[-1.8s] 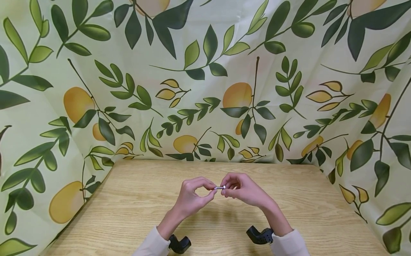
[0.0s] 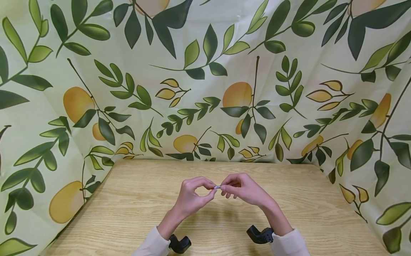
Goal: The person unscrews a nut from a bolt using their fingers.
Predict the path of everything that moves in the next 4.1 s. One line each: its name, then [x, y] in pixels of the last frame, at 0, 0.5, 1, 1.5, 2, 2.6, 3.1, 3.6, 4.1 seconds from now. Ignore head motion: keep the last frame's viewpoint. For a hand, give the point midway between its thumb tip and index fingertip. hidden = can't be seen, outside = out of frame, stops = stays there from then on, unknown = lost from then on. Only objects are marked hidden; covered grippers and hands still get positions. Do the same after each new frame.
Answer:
silver metal bolt: [218, 187] [218, 188] [218, 187] [216, 186] [217, 185] [209, 179] [199, 175] stops
small silver nut: hidden [224, 187] [224, 187] [225, 186] [225, 185] [228, 183] [228, 182] [226, 184] [221, 180]
left hand: [218, 192] [218, 192] [217, 192] [217, 191] [216, 191] [209, 183] [198, 177] stops

